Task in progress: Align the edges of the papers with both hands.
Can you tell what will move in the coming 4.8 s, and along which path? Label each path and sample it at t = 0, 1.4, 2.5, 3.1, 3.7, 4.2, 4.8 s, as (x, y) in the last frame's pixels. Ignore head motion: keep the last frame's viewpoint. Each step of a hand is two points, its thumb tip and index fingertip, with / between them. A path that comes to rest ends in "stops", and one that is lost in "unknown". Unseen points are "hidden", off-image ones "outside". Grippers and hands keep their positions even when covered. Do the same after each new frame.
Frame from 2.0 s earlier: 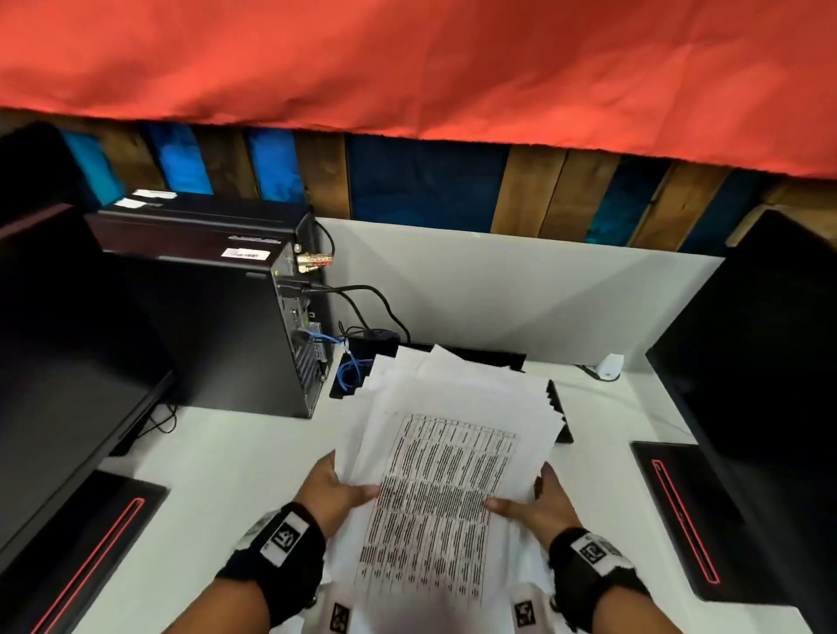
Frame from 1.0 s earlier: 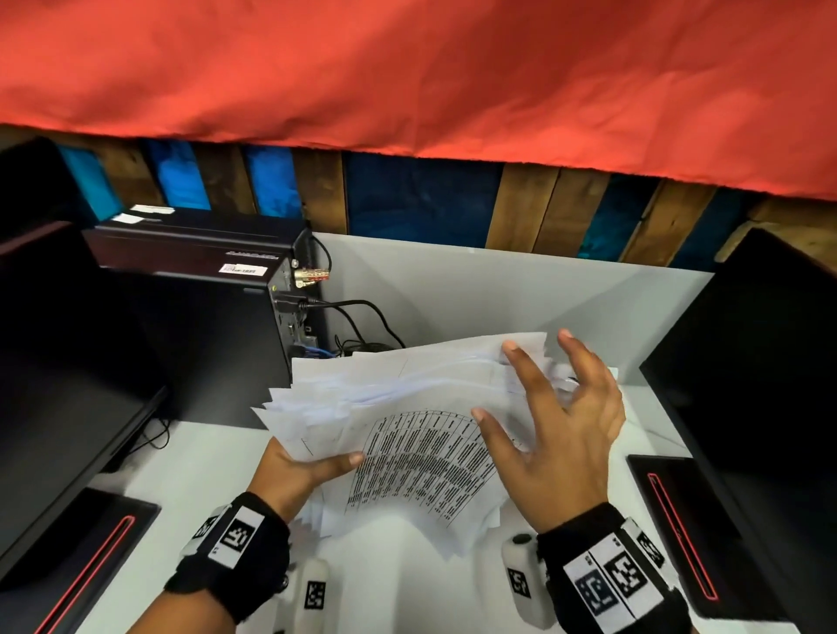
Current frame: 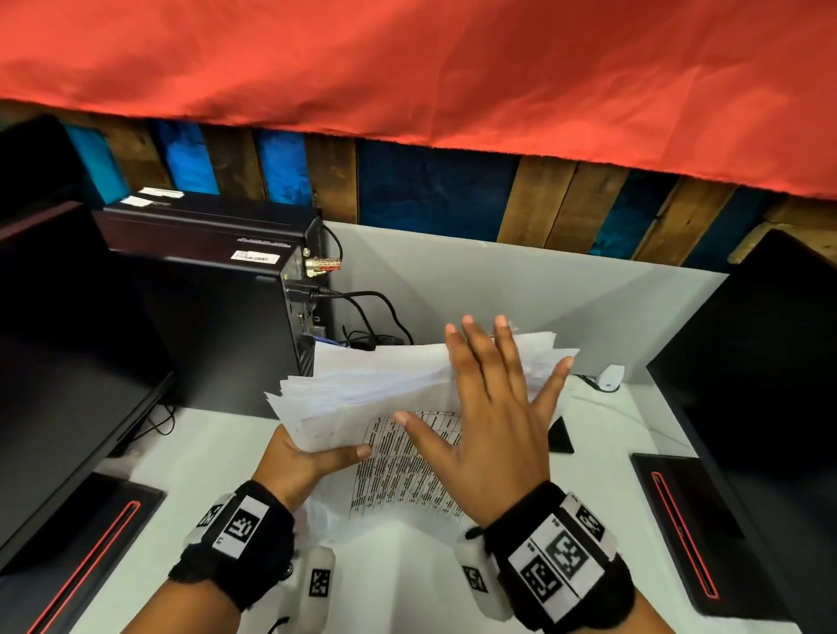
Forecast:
stack of printed white papers: (412, 438) (462, 434) (453, 439) (453, 443) (455, 452) (455, 449) (458, 459)
left hand: (372, 465)/(360, 406) (393, 417)/(378, 359) (388, 339)/(383, 350) (387, 335)/(376, 340) (386, 350)/(391, 343) (388, 352)/(390, 349) (355, 356)/(352, 362)
right hand: (397, 407)/(444, 328) (520, 419)/(577, 353) (512, 412)/(529, 366) (515, 414)/(536, 381) (523, 422)/(536, 409) (525, 429)/(529, 398) (520, 425)/(546, 393)

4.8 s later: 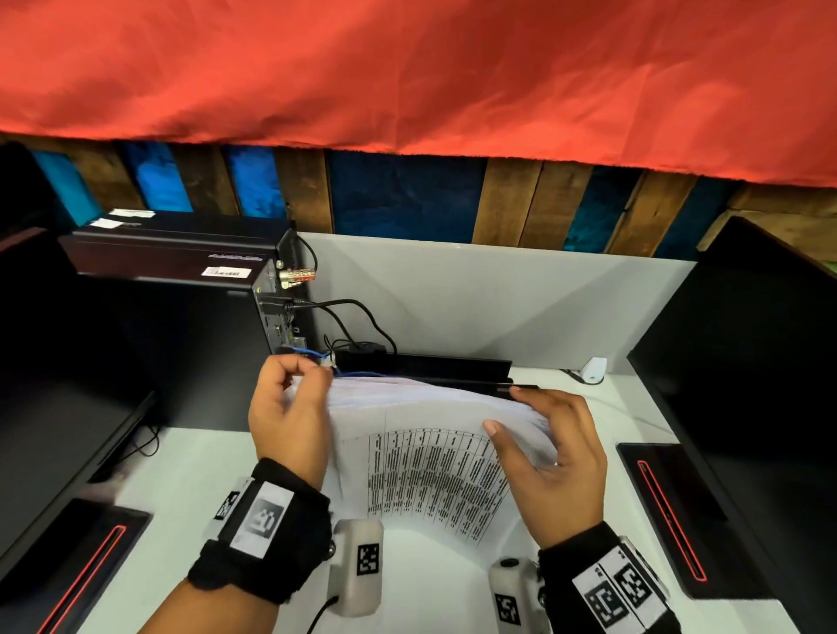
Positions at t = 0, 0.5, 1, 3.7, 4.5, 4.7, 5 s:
stack of printed white papers: (432, 460) (432, 452) (439, 417) (430, 453) (421, 432) (423, 441) (418, 448)
left hand: (326, 365)/(324, 371) (381, 451)/(360, 386) (381, 424)/(371, 380) (373, 460)/(368, 419) (355, 363)/(355, 369) (345, 362)/(347, 394) (334, 377)/(350, 388)
right hand: (492, 423)/(513, 389) (494, 435)/(553, 381) (490, 431)/(511, 391) (554, 426)/(539, 405) (455, 416)/(497, 352) (464, 412)/(502, 362) (457, 417)/(490, 364)

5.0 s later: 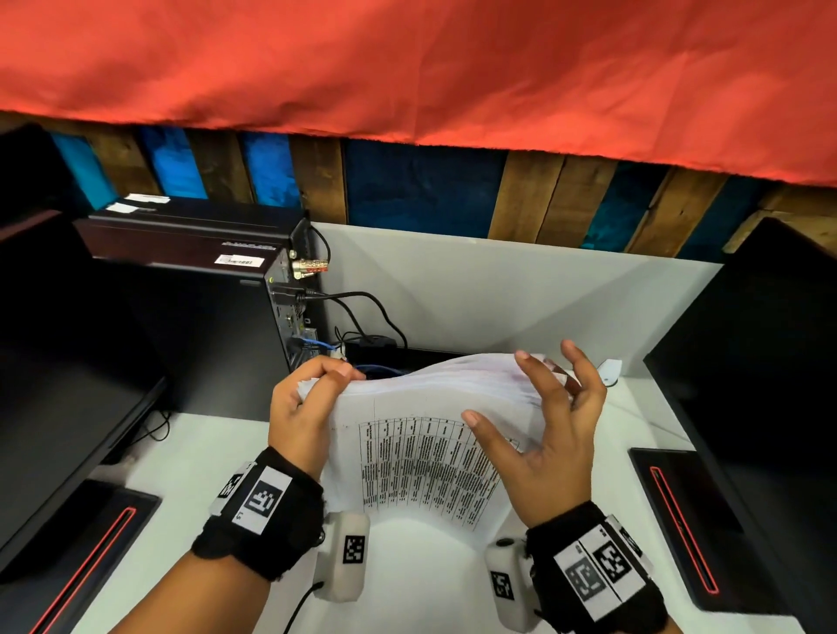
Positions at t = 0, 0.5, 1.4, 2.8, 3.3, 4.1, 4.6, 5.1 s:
stack of printed white papers: (429, 447) (425, 457) (450, 450) (449, 461) (450, 450) (456, 449) (455, 441) (450, 438)
left hand: (346, 371)/(361, 383) (336, 372)/(350, 381) (384, 356)/(360, 357) (363, 410)/(359, 375) (386, 414)/(374, 364) (352, 377)/(372, 356) (392, 416)/(382, 358) (394, 353)/(368, 341)
right hand: (469, 417)/(506, 363) (476, 441)/(512, 386) (504, 429)/(529, 391) (547, 432)/(561, 392) (508, 428)/(582, 377) (525, 436)/(597, 391) (502, 443)/(543, 391) (496, 431)/(535, 377)

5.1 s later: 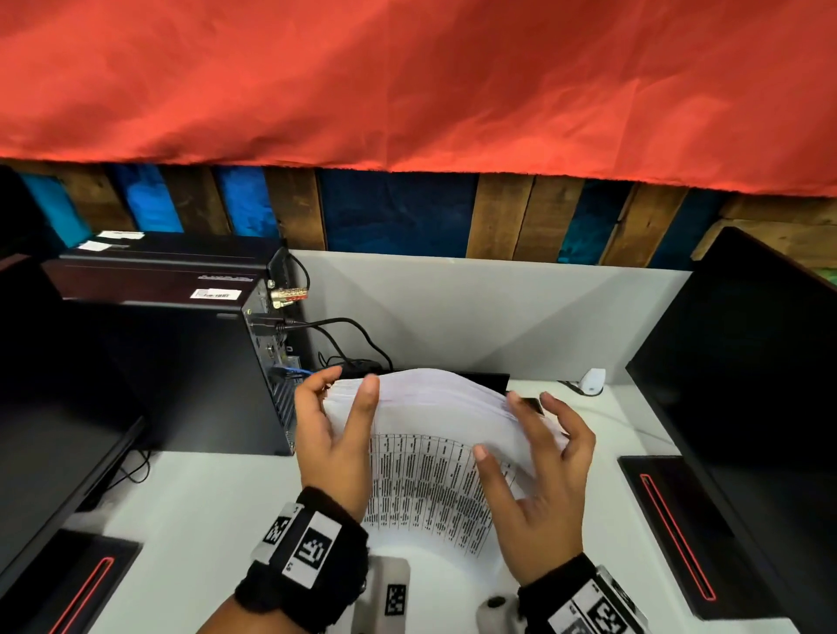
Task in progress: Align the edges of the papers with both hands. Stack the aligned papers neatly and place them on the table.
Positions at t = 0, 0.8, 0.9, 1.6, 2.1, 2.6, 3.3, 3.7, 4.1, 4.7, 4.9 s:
stack of printed white papers: (434, 464) (439, 472) (439, 467) (435, 471) (437, 469) (437, 481) (401, 423) (451, 429) (430, 466) (419, 498) (416, 506)
left hand: (373, 381)/(348, 370) (342, 410)/(368, 405) (361, 420)/(368, 405) (353, 392)/(332, 362) (398, 456)/(369, 400) (398, 456)/(386, 426) (313, 394)/(316, 375) (311, 460)/(302, 414) (346, 494)/(336, 463) (341, 497)/(322, 466) (311, 456)/(318, 468)
right hand: (480, 454)/(514, 397) (503, 456)/(542, 401) (491, 451)/(529, 403) (477, 448)/(494, 409) (485, 447)/(557, 395) (470, 482)/(495, 436) (514, 505)/(499, 471) (510, 499)/(526, 465) (517, 495)/(525, 489) (517, 499)/(541, 452) (515, 505)/(523, 467)

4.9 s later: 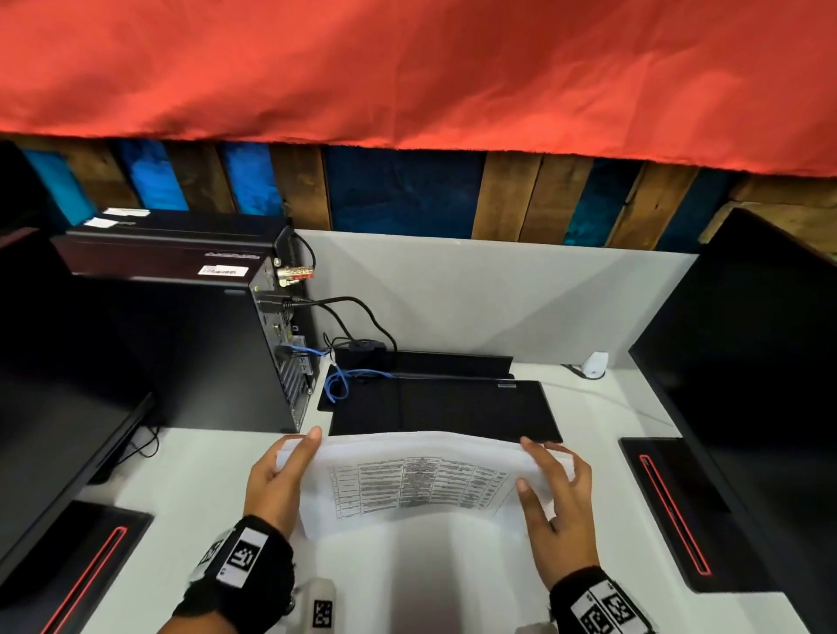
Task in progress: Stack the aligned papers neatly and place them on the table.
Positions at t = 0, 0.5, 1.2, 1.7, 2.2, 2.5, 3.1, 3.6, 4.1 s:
left hand: (318, 430)/(325, 442) (324, 433)/(321, 427) (310, 431)/(304, 419) (349, 491)/(334, 442) (352, 506)/(341, 458) (348, 500)/(338, 458) (345, 488)/(336, 460) (346, 487)/(336, 449) (356, 482)/(348, 451)
right hand: (518, 479)/(527, 442) (523, 476)/(515, 451) (526, 462)/(512, 440) (523, 472)/(505, 449) (518, 474)/(513, 446) (535, 468)/(558, 427) (543, 473)/(541, 464) (540, 483)/(541, 463) (532, 484)/(533, 467)

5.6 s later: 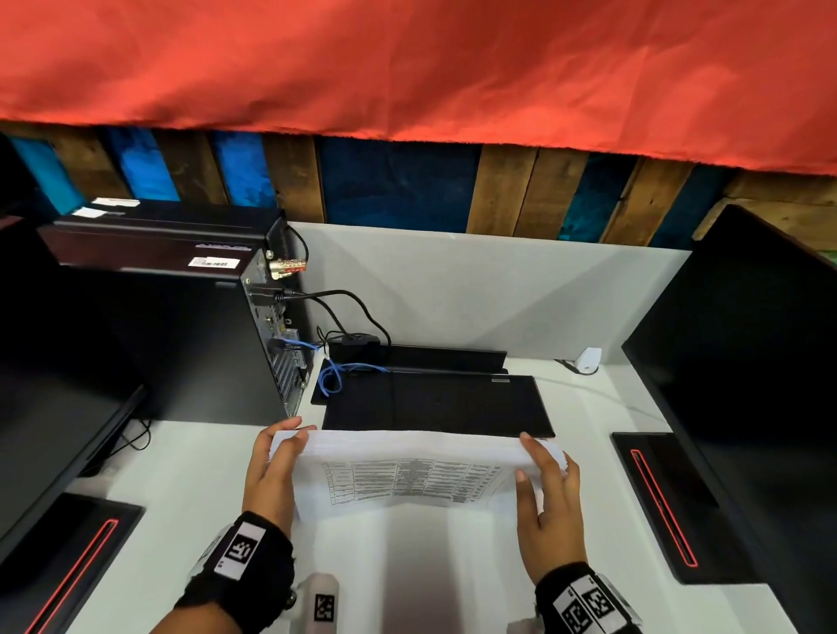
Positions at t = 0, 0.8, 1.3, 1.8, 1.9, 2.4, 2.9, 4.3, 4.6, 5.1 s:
stack of printed white papers: (416, 471) (418, 463) (416, 467) (415, 469) (414, 469) (416, 470) (405, 431) (451, 442) (452, 452) (444, 442)
left hand: (306, 434)/(308, 417) (343, 456)/(317, 411) (308, 465)/(313, 448) (301, 461)/(308, 449) (301, 461)/(309, 448) (302, 466)/(311, 474) (330, 347)/(330, 347) (390, 363)/(381, 362) (381, 363)/(379, 371) (368, 475)/(369, 477)
right hand: (519, 471)/(518, 438) (519, 467)/(565, 423) (523, 481)/(520, 460) (526, 474)/(521, 459) (526, 473)/(522, 461) (525, 476)/(522, 469) (495, 468)/(501, 456) (517, 414)/(556, 363) (516, 420)/(549, 368) (521, 473)/(516, 467)

